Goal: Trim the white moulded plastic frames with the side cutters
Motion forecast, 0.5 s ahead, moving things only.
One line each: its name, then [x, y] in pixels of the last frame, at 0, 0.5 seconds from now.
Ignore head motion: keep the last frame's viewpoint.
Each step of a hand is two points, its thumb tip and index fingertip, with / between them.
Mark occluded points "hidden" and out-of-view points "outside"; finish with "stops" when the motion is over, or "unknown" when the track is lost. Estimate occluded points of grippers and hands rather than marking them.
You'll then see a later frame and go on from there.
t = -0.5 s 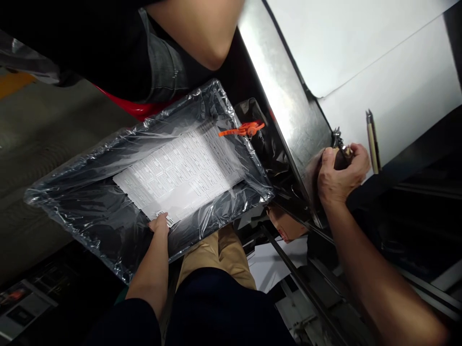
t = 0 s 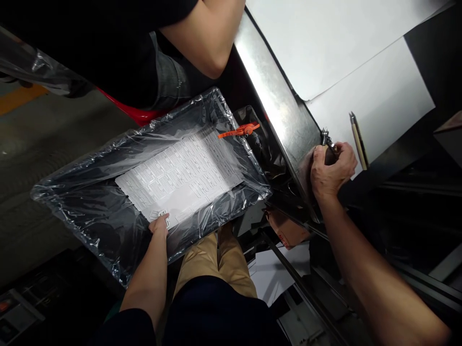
side cutters with beige handles: [328, 150] [331, 161]
right hand: [317, 150]/[334, 144] [341, 170]/[350, 160]

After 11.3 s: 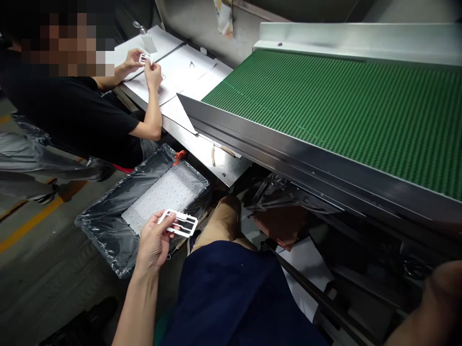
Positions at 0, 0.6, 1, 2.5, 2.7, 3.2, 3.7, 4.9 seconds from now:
side cutters with beige handles: [219, 152] [219, 152] [219, 152] [224, 200] [230, 214] [224, 218] [222, 223] [210, 245]
white moulded plastic frame: [179, 223] [210, 241] [204, 232] [191, 224] [200, 226] [202, 231] [201, 238] [183, 251]
left hand: [178, 214]/[171, 211] [210, 227]/[207, 224] [205, 224]/[202, 219] [189, 213]/[190, 212] [196, 214]/[197, 212] [198, 215]/[199, 218] [197, 223]/[196, 224] [189, 232]/[185, 239]

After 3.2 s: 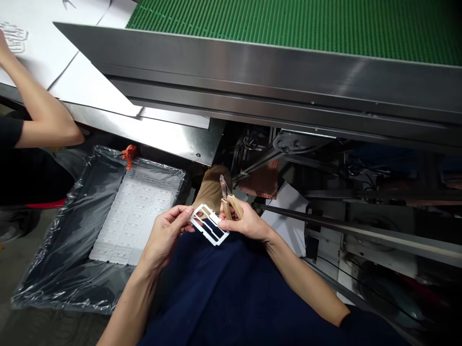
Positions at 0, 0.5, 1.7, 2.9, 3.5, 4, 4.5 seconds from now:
side cutters with beige handles: [227, 198] [227, 205] [226, 233] [228, 234] [244, 214] [243, 220] [246, 221]
white moulded plastic frame: [209, 224] [212, 231] [200, 258] [206, 258] [207, 239] stops
left hand: [196, 210]/[198, 213] [199, 219]/[198, 221] [197, 235]/[195, 243] [205, 233]/[200, 242] [204, 219]/[219, 218] [206, 215]/[225, 219] [208, 216]/[230, 226]
right hand: [219, 227]/[224, 214] [221, 233]/[224, 220] [246, 242]/[235, 226] [252, 236]/[248, 232] [250, 225]/[249, 213] [254, 229]/[249, 216] [256, 228]/[256, 223]

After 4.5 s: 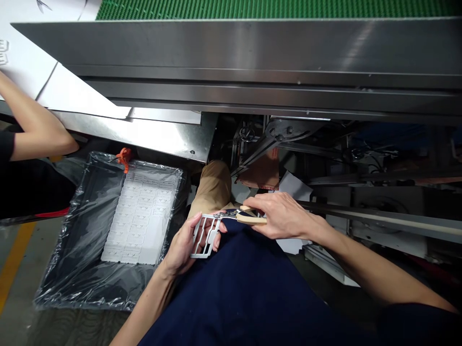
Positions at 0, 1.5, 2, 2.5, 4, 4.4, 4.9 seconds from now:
side cutters with beige handles: [242, 214] hidden outside hidden [257, 190] [245, 190] [236, 175]
white moulded plastic frame: [205, 236] [210, 207] hidden hidden hidden [191, 221] [192, 210]
white moulded plastic frame: hidden hidden outside outside [236, 226] [232, 225] [230, 211]
left hand: [202, 212]/[226, 220] [209, 198]/[214, 200] unknown

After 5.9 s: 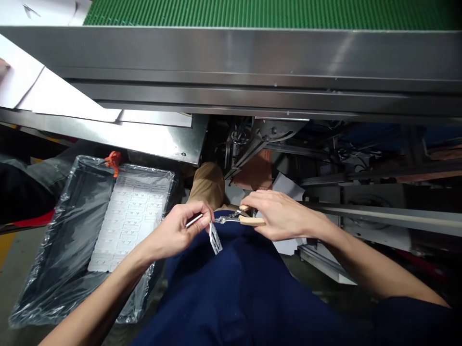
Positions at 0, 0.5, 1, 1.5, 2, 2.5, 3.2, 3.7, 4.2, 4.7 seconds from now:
side cutters with beige handles: [240, 217] [241, 218] [244, 218] [253, 201] [251, 199] [248, 202] [246, 194] [237, 188] [247, 180] [247, 178]
white moulded plastic frame: [193, 220] [198, 221] [206, 219] [206, 214] [204, 229] [206, 228] [202, 226] [205, 216] [203, 212] [203, 209]
white moulded plastic frame: [215, 237] [217, 241] [221, 239] [222, 233] [212, 219] [212, 218] [208, 215] [224, 200] [228, 197] [228, 195]
left hand: [214, 217]/[211, 227] [217, 218]/[212, 229] [225, 217]/[218, 228] [226, 212]/[225, 217] [215, 199]/[227, 196] [215, 198]/[229, 197] [210, 195]/[225, 195] [221, 180]/[217, 187] [219, 183]/[216, 185] [209, 178]/[217, 185]
right hand: [254, 222]/[249, 216] [259, 221]/[258, 216] [267, 216]/[265, 214] [262, 205]/[273, 208] [256, 205]/[258, 202] [251, 207]/[252, 201] [247, 198]/[255, 203] [226, 201]/[231, 203] [239, 187]/[239, 194] [239, 189]/[240, 194]

